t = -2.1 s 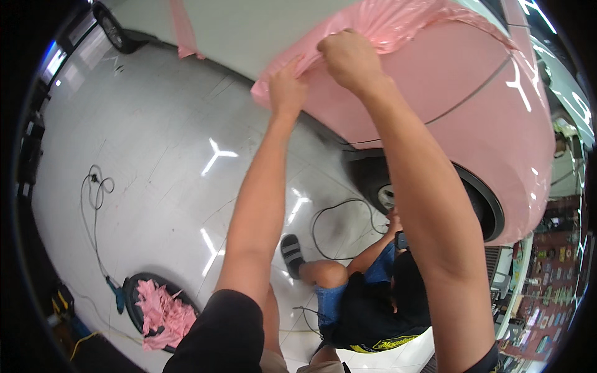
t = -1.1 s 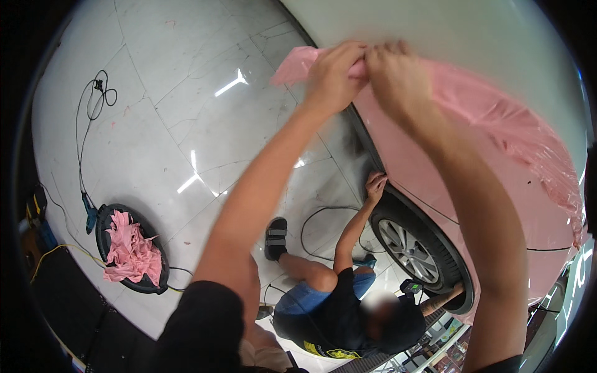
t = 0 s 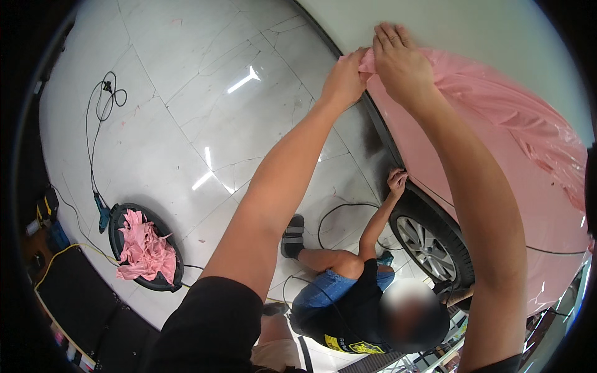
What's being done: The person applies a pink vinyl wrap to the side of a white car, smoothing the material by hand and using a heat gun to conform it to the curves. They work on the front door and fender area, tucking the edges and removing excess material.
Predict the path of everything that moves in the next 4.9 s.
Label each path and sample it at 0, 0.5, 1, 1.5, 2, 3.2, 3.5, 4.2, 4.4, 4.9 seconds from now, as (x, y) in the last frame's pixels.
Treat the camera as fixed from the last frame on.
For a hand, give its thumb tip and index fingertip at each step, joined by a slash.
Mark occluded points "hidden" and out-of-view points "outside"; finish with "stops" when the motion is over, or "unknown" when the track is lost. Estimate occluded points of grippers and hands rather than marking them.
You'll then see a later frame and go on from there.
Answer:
pink vinyl wrap sheet: (476, 98) (483, 78) (492, 81) (473, 79) (478, 85) (443, 121) (435, 93) (406, 52) (403, 36) (404, 33)
left hand: (368, 71)/(366, 52) (369, 72)/(367, 55) (369, 76)/(369, 69) (383, 112)/(375, 97) (354, 104)/(351, 84) (362, 99)/(350, 95) (357, 96)/(349, 91) (352, 64)/(358, 78) (357, 66)/(360, 78) (350, 69)/(353, 73)
right hand: (381, 64)/(378, 38) (384, 66)/(385, 60) (383, 75)/(390, 75) (402, 102)/(399, 96) (383, 138)/(386, 121) (361, 106)/(347, 103) (367, 110)/(360, 98) (356, 93)/(353, 87) (356, 89)/(357, 90) (363, 106)/(366, 93)

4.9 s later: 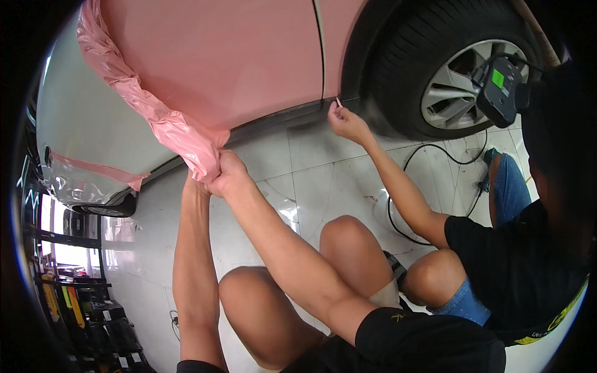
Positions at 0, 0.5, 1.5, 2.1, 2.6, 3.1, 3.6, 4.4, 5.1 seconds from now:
pink vinyl wrap sheet: (149, 104) (160, 111) (142, 96) (148, 92) (145, 91) (145, 95) (155, 92) (221, 143) (136, 55)
left hand: (197, 146)/(208, 142) (206, 153)/(216, 149) (219, 157)/(213, 142) (197, 152)/(192, 156) (214, 130)/(202, 133) (213, 128)/(205, 131) (214, 125)/(209, 128) (220, 128)/(216, 146) (219, 130)/(196, 131)
right hand: (212, 146)/(200, 140) (223, 148)/(210, 141) (240, 156)/(218, 157) (220, 151)/(223, 135) (224, 140)/(213, 145) (222, 129)/(211, 128) (221, 126)/(216, 123) (236, 141)/(225, 138) (132, 130)/(128, 111)

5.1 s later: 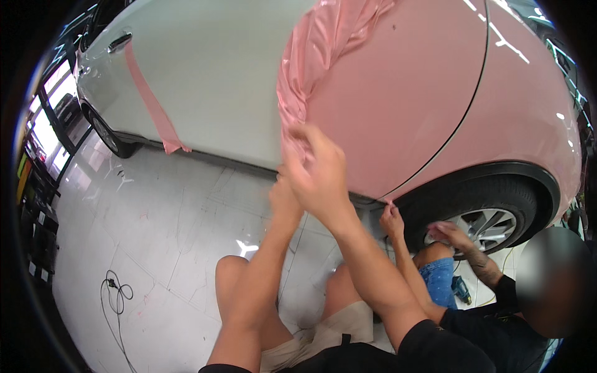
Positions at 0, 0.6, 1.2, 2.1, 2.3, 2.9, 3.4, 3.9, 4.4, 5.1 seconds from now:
pink vinyl wrap sheet: (303, 75) (300, 78) (280, 87) (299, 90) (300, 88) (302, 103) (284, 83) (315, 72) (313, 71) (337, 39)
left hand: (303, 178)/(282, 165) (308, 134)/(254, 125) (296, 91)/(268, 105) (303, 98)/(292, 111) (303, 99)/(293, 110) (309, 118)/(296, 126) (280, 96)/(262, 114) (329, 60)/(254, 29) (301, 33)/(301, 14) (328, 30)/(329, 21)
right hand: (291, 149)/(294, 130) (310, 66)/(272, 53) (296, 64)/(252, 48) (301, 69)/(300, 67) (307, 73)/(308, 72) (322, 86)/(310, 77) outside outside (360, 7)/outside outside

